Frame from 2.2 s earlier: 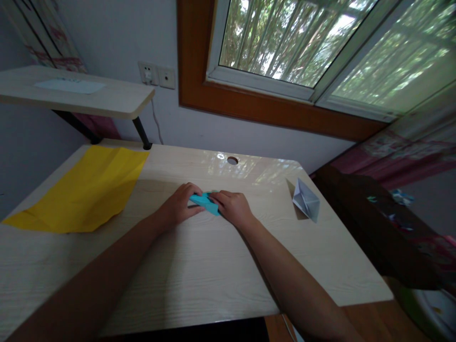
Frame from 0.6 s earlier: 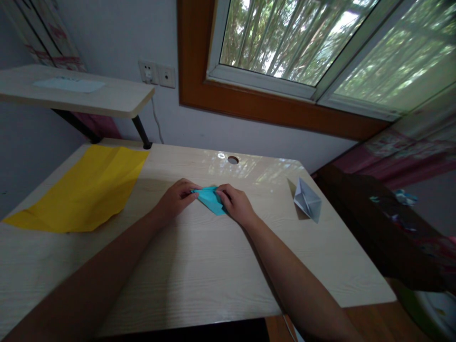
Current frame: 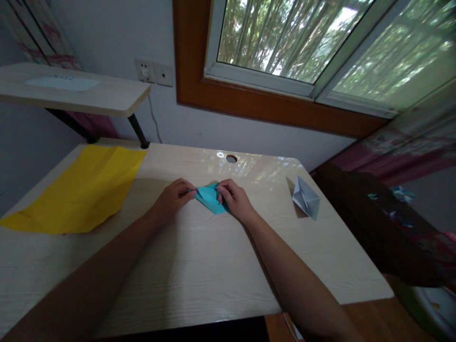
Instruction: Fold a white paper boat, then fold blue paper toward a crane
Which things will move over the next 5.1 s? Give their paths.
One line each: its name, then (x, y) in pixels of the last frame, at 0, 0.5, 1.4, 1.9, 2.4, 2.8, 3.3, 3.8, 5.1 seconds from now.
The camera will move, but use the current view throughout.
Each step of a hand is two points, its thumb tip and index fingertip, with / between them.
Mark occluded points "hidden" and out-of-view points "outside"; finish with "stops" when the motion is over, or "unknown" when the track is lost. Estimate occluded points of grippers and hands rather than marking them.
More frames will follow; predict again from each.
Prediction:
blue folded origami paper: (210, 198) (206, 206) (202, 198) (201, 198) (200, 199) (199, 202) (201, 203) (202, 197) (205, 198)
left hand: (195, 193)/(197, 194) (192, 206)/(200, 189) (187, 200)/(189, 195) (192, 199)/(196, 194) (190, 201)/(196, 195) (192, 202)/(197, 197) (194, 201)/(197, 193) (200, 204)/(205, 196) (203, 211)/(203, 195)
right hand: (220, 188)/(218, 190) (214, 197)/(212, 200) (216, 203)/(214, 199) (212, 206)/(210, 200) (213, 207)/(209, 205) (209, 219)/(209, 219) (212, 214)/(209, 205) (210, 211)/(206, 208) (219, 206)/(220, 204)

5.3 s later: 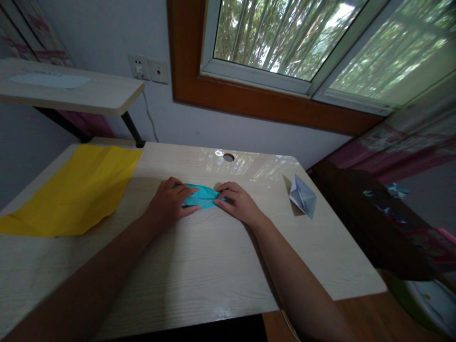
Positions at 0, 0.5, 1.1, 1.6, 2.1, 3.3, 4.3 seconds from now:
blue folded origami paper: (202, 197) (203, 196) (205, 195) (205, 191) (204, 193) (207, 197) (208, 207)
left hand: (198, 208)/(198, 191) (194, 201)/(194, 190) (188, 194)/(193, 186) (196, 203)/(201, 200) (196, 205)/(201, 201) (201, 214)/(207, 212) (201, 218)/(208, 201)
right hand: (216, 203)/(217, 202) (217, 201)/(215, 200) (222, 195)/(222, 197) (218, 199)/(217, 199) (219, 198)/(220, 200) (217, 194)/(215, 190) (218, 202)/(210, 197)

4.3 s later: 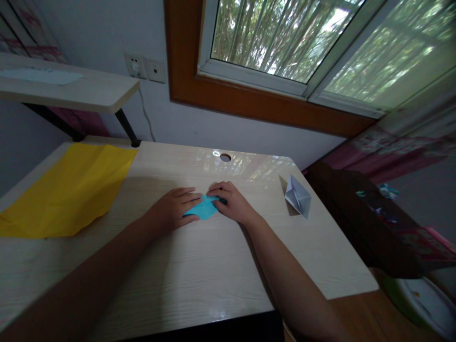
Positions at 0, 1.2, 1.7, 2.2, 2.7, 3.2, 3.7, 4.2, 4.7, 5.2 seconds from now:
blue folded origami paper: (204, 207) (207, 208) (207, 215) (207, 217) (200, 224) (201, 218) stops
left hand: (196, 219)/(204, 202) (199, 215)/(199, 219) (197, 211)/(200, 204) (198, 211)/(194, 204) (195, 202)/(188, 203) (191, 196)/(191, 184) (192, 199)/(193, 188) (187, 198)/(191, 194) (184, 194)/(187, 192) (187, 192)/(187, 194)
right hand: (214, 202)/(206, 197) (217, 194)/(215, 187) (212, 200)/(214, 181) (209, 201)/(211, 184) (199, 209)/(201, 193) (197, 216)/(198, 195) (195, 218)/(198, 211) (195, 214)/(199, 212) stops

